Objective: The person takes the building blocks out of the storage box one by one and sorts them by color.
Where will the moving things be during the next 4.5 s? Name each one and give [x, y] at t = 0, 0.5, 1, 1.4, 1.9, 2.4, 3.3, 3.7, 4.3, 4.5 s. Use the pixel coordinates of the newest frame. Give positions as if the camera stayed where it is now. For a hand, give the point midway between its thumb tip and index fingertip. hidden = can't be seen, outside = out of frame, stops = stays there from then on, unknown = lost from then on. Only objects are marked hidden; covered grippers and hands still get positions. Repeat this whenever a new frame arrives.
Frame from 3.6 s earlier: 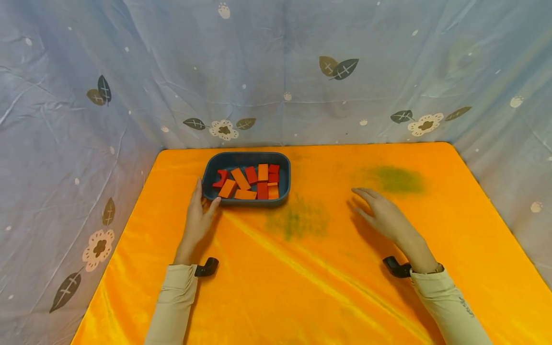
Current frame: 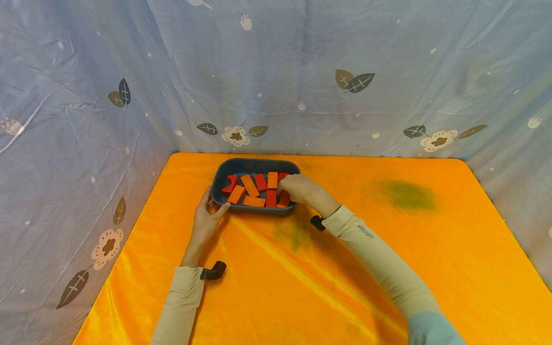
orange rectangular block: [284, 199] [284, 199] [285, 199] [286, 197] [291, 182] [306, 169] [322, 178] stops
right hand: [284, 194] [284, 194] [287, 193] [288, 191] [294, 175] [315, 162] [332, 173] [333, 175] [333, 169] [329, 166]

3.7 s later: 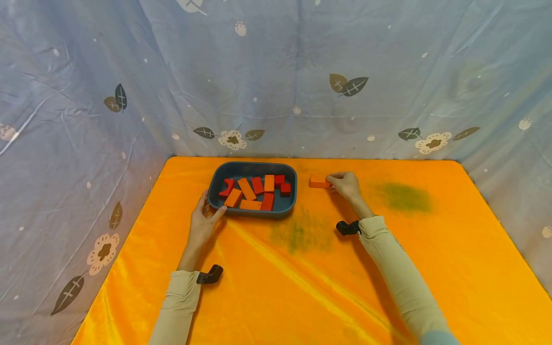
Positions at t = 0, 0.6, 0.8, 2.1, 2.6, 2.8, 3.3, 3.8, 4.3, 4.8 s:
right hand: [329, 177] [329, 172] [324, 169] [273, 176] [271, 183] [269, 184] [272, 186] [271, 185] [267, 183] [278, 174]

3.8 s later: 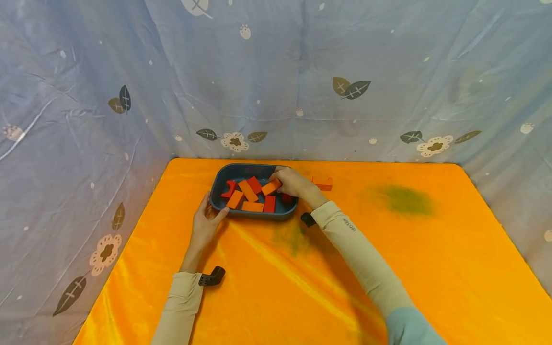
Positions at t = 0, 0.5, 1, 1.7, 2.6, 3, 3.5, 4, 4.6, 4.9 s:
orange arch block: [271, 187] [268, 185] [275, 181] [293, 174] [329, 175] [339, 176] [351, 182] stops
right hand: [273, 187] [270, 184] [280, 176] [300, 168] [337, 169] [349, 170] [361, 178] stops

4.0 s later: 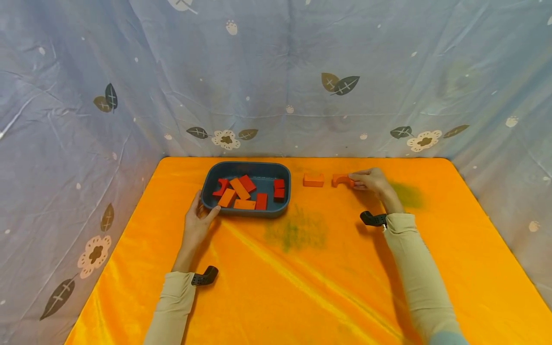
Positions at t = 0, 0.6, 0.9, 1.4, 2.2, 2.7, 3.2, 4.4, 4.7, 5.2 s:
orange rectangular block: [245, 205] [245, 205] [245, 205] [245, 205] [245, 205] [245, 205] [245, 205] [248, 200] [253, 196] [261, 192]
right hand: [352, 175] [353, 175] [353, 175] [354, 173] [317, 168] [267, 183] [251, 201] [246, 197] [250, 191] [261, 184]

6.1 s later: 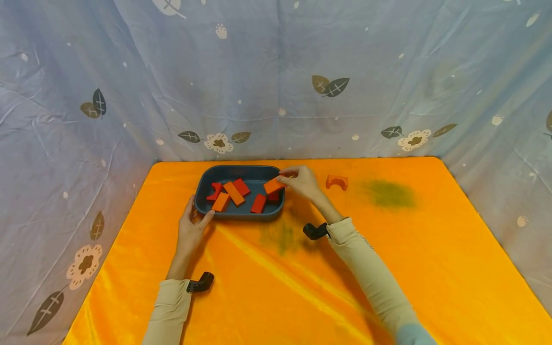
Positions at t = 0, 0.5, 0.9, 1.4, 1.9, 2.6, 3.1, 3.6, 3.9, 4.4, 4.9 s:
orange rectangular block: [274, 185] [286, 178] [306, 177] [340, 175] [359, 180] [365, 184] stops
right hand: [279, 176] [294, 169] [315, 167] [353, 168] [370, 174] [376, 178] [377, 179] [376, 179] [377, 177] [348, 165] [299, 170]

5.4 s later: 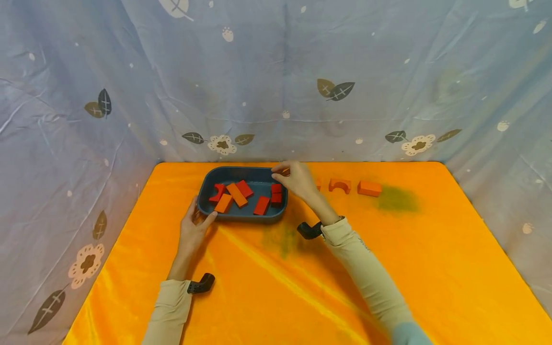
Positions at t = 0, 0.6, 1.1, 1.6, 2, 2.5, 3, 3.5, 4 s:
orange rectangular block: [237, 195] [237, 195] [237, 195] [236, 193] [234, 192] [236, 192] [242, 192] [249, 192] [260, 192]
right hand: [272, 174] [251, 191] [242, 200] [237, 204] [237, 203] [241, 196] [247, 190] [255, 184] [268, 183]

